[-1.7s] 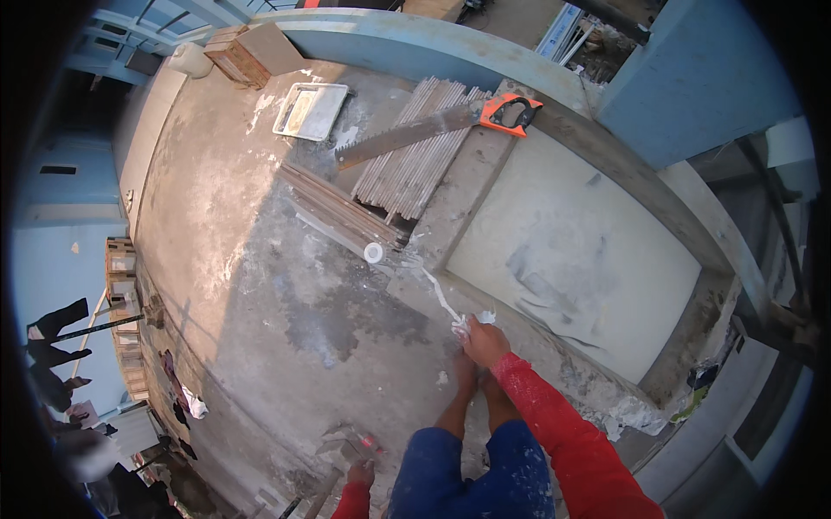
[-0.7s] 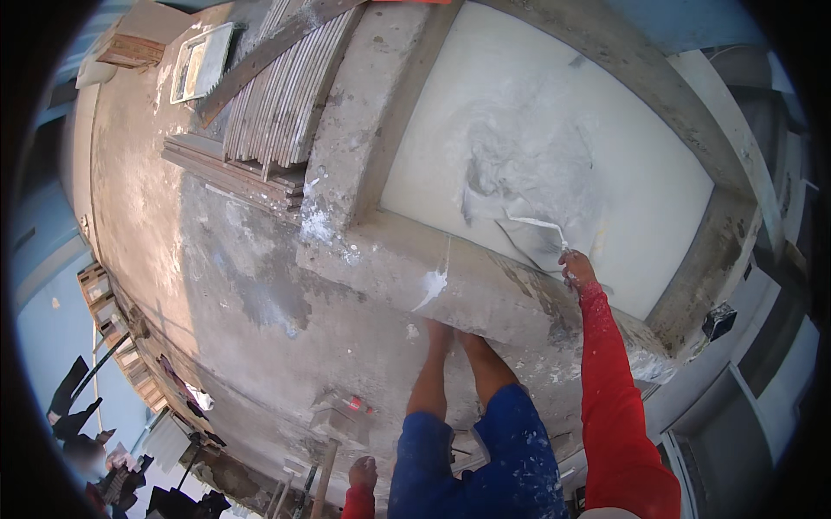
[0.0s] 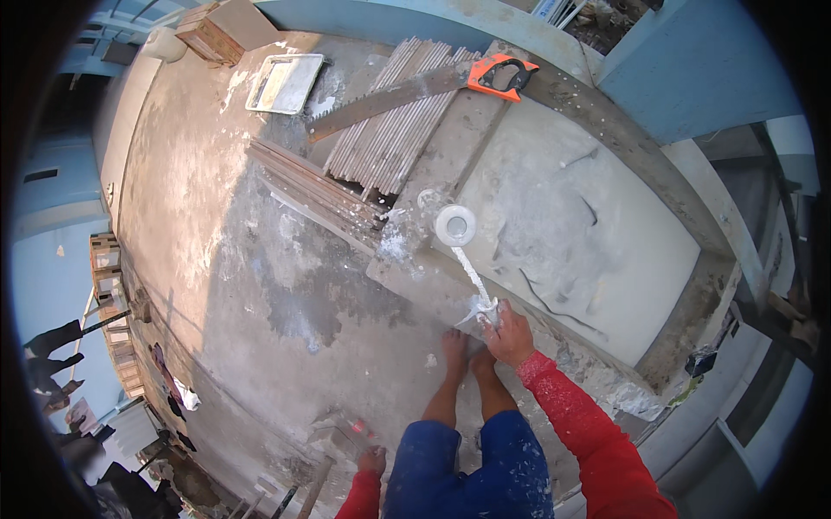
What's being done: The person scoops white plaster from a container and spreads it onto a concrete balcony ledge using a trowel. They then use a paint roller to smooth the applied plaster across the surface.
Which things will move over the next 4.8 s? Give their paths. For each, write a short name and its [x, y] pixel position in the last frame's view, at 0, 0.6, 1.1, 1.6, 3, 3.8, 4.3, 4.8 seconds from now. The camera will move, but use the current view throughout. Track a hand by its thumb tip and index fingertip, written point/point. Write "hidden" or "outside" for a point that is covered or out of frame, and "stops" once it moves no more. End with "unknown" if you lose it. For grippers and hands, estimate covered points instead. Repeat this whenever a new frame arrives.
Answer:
white wire-cage paint roller frame: [458, 252] [423, 260] [515, 320] [594, 369] [611, 374] [619, 402] [604, 385] [598, 384]
small paint-stained scraper knife: hidden hidden hidden hidden [634, 398] [581, 409] [575, 397] [609, 401]
left hand: [379, 445]/[375, 444] [358, 389]/[360, 382] [526, 351]/[530, 332] [618, 324]/[609, 317] [616, 361]/[622, 339] [629, 388]/[623, 380] [622, 371]/[630, 364] [621, 362]/[631, 369]
right hand: [485, 318]/[495, 302] [463, 334]/[471, 323] [519, 404]/[518, 394] [576, 435]/[581, 423] [625, 399]/[626, 401] [578, 413]/[578, 408] [573, 399]/[574, 393] [606, 405]/[610, 403]

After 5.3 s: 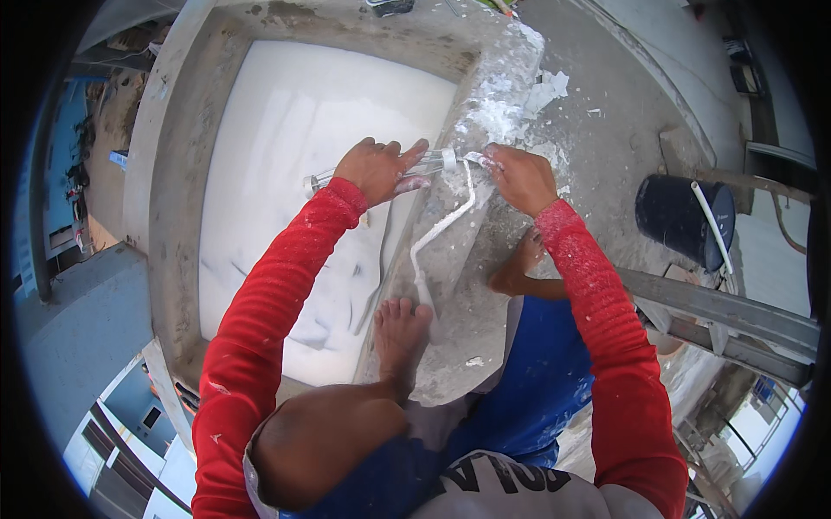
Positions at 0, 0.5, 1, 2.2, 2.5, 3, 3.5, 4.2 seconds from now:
white wire-cage paint roller frame: [458, 208] [459, 209] [458, 208] [458, 210] [455, 211] [451, 208] [476, 212] [470, 214]
small paint-stained scraper knife: [482, 160] [479, 178] [482, 196] [480, 207] [475, 214] [469, 217] [532, 251] [487, 205]
left hand: [424, 182]/[421, 142] [420, 182]/[421, 146] [422, 182]/[422, 146] [418, 178]/[421, 145] [419, 180]/[420, 146] [417, 177]/[417, 144] [439, 179]/[445, 146] [434, 180]/[439, 138]
right hand: [490, 163]/[488, 155] [487, 182]/[484, 174] [488, 197]/[484, 186] [485, 214]/[487, 206] [474, 222]/[478, 212] [472, 222]/[464, 218] [529, 253]/[526, 238] [492, 214]/[493, 209]

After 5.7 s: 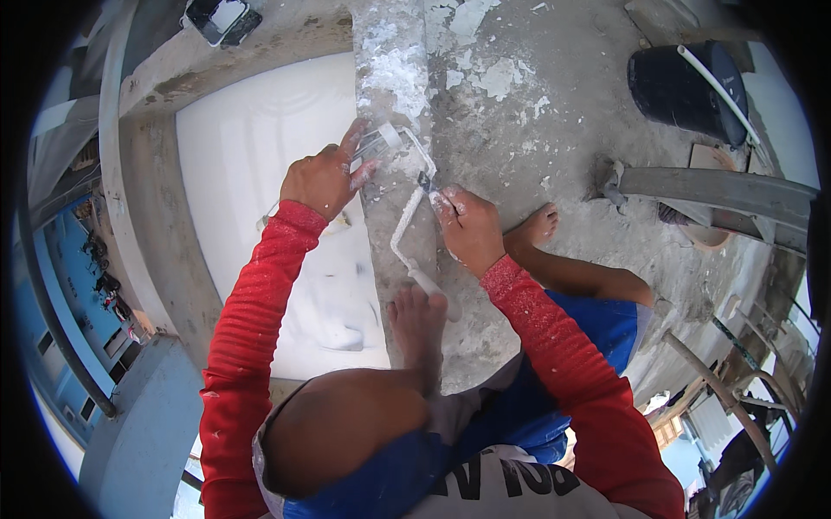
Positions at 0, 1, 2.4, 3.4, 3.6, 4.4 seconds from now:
small paint-stained scraper knife: [434, 192] [438, 206] [437, 191] [433, 201] [441, 214] [434, 202]
left hand: [368, 164]/[360, 120] [372, 165]/[360, 121] [385, 152]/[377, 122] [383, 146]/[373, 121] [386, 148]/[371, 123] [391, 145]/[376, 122]

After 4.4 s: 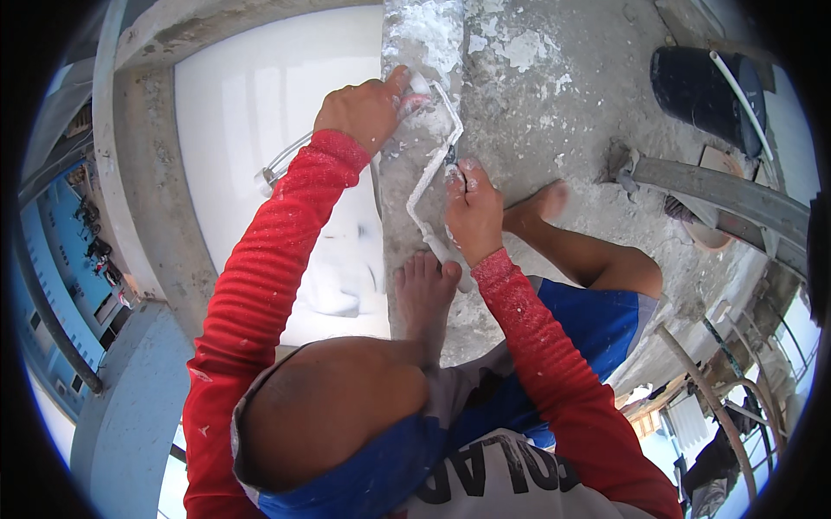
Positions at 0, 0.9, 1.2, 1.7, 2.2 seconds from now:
small paint-stained scraper knife: [453, 165] [452, 170] [459, 129] [452, 161] [468, 159]
right hand: [453, 177]/[455, 166] [452, 178]/[452, 170] [466, 143]/[468, 135] [452, 173]/[454, 160] [466, 167]/[466, 156]

